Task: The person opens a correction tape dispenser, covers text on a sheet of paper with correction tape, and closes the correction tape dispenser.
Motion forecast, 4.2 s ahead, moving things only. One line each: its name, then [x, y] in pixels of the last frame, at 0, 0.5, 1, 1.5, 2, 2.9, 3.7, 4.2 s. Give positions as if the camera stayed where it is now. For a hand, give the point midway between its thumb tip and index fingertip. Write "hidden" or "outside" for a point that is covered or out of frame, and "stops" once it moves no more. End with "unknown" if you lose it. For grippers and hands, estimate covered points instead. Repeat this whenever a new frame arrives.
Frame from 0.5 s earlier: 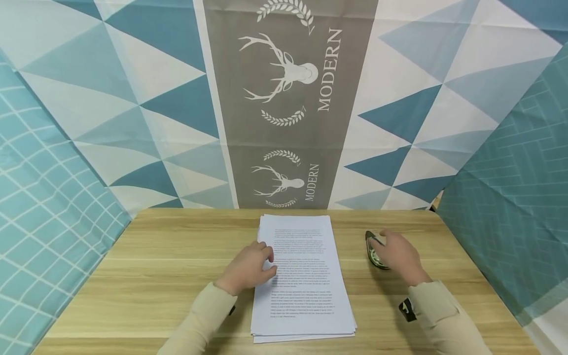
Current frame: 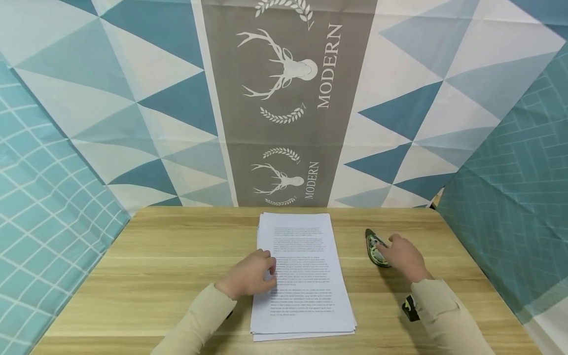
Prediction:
green and black correction tape dispenser: [377, 250] [378, 250] [377, 249] [375, 247] [374, 246] [367, 245] [333, 257] [319, 262]
small dark dispenser cap: [369, 233] [369, 233] [370, 233] [366, 232] [365, 230] [346, 235] [311, 255] [297, 264]
left hand: [266, 280] [265, 290] [263, 293] [264, 293] [264, 294] [262, 289] [271, 272] [285, 269]
right hand: [382, 245] [383, 253] [381, 259] [381, 249] [378, 247] [366, 243] [331, 258] [318, 263]

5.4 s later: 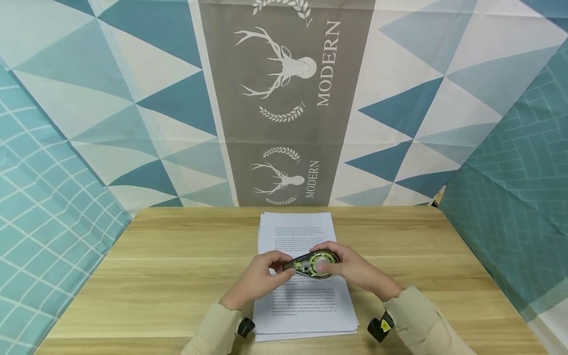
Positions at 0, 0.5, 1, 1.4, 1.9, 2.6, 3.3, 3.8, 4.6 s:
green and black correction tape dispenser: [313, 264] [314, 264] [315, 263] [322, 261] [327, 260] [332, 260] [336, 261] stops
small dark dispenser cap: [288, 265] [288, 265] [288, 264] [280, 262] [267, 262] [248, 262] [211, 267] [202, 274] [199, 274]
left hand: [290, 270] [289, 271] [289, 271] [279, 267] [266, 268] [245, 267] [207, 271] [195, 279] [192, 279]
right hand: [308, 262] [309, 263] [309, 263] [318, 260] [323, 258] [328, 258] [332, 259] stops

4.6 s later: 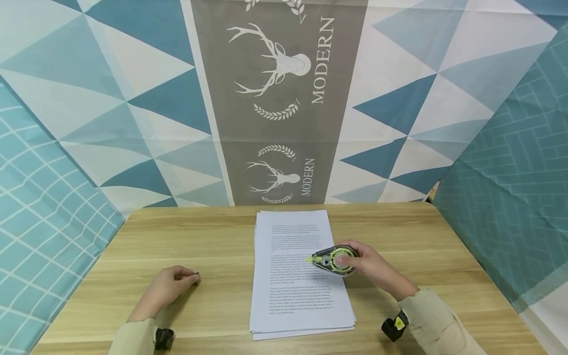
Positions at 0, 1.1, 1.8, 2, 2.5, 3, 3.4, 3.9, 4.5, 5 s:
green and black correction tape dispenser: [335, 259] [336, 260] [331, 264] [328, 265] [323, 268] [315, 270] [301, 272] [290, 275] stops
left hand: [187, 279] [236, 284] [260, 312] [262, 315] [263, 314] stops
right hand: [331, 258] [332, 258] [326, 263] [324, 264] [317, 268] [309, 270] [294, 272] [282, 278] stops

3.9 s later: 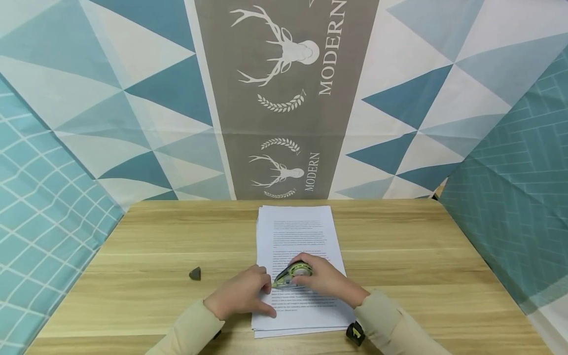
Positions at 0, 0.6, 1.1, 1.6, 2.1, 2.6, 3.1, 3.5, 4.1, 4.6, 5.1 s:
green and black correction tape dispenser: [294, 273] [292, 274] [291, 273] [287, 272] [295, 272] [302, 272] [307, 272] [317, 263] [323, 252] stops
left hand: [265, 308] [265, 309] [265, 309] [265, 307] [265, 306] [265, 306] [265, 308] [264, 295] [263, 269] stops
right hand: [285, 276] [285, 276] [283, 275] [282, 275] [290, 275] [297, 275] [300, 275] [309, 265] [316, 254] stops

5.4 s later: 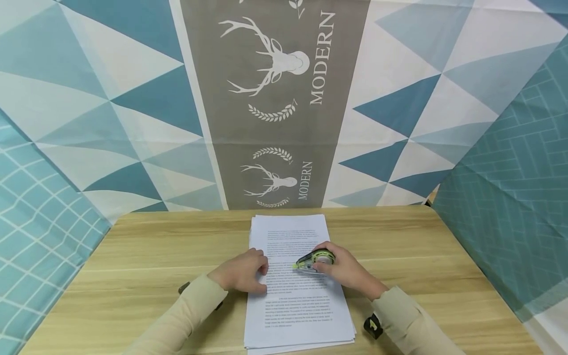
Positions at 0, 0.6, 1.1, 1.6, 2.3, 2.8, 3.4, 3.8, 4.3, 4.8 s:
green and black correction tape dispenser: [315, 260] [319, 261] [319, 258] [301, 252] [296, 250] [293, 251] [296, 250] [304, 250] [307, 252] [318, 249]
left hand: [256, 285] [255, 290] [254, 300] stops
right hand: [308, 262] [313, 262] [312, 259] [293, 254] [287, 252] [285, 253] [289, 252] [297, 253] [300, 253] [309, 249]

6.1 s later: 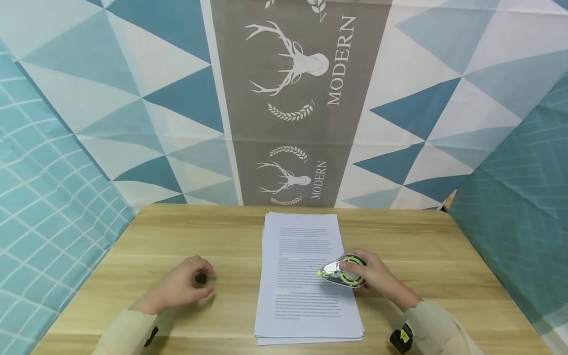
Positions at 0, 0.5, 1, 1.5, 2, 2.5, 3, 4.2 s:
green and black correction tape dispenser: [343, 272] [344, 273] [346, 275] [345, 275] [345, 273] [345, 271] [336, 272] [323, 273]
small dark dispenser cap: [201, 278] [201, 278] [202, 276] [215, 273] [234, 271] [256, 265] [277, 271] [295, 274]
left hand: [206, 285] [195, 282] [196, 282] [210, 278] [231, 276] [252, 272] [273, 276] [294, 279]
right hand: [336, 265] [337, 265] [339, 264] [339, 265] [339, 264] [340, 260] [332, 261] [319, 263]

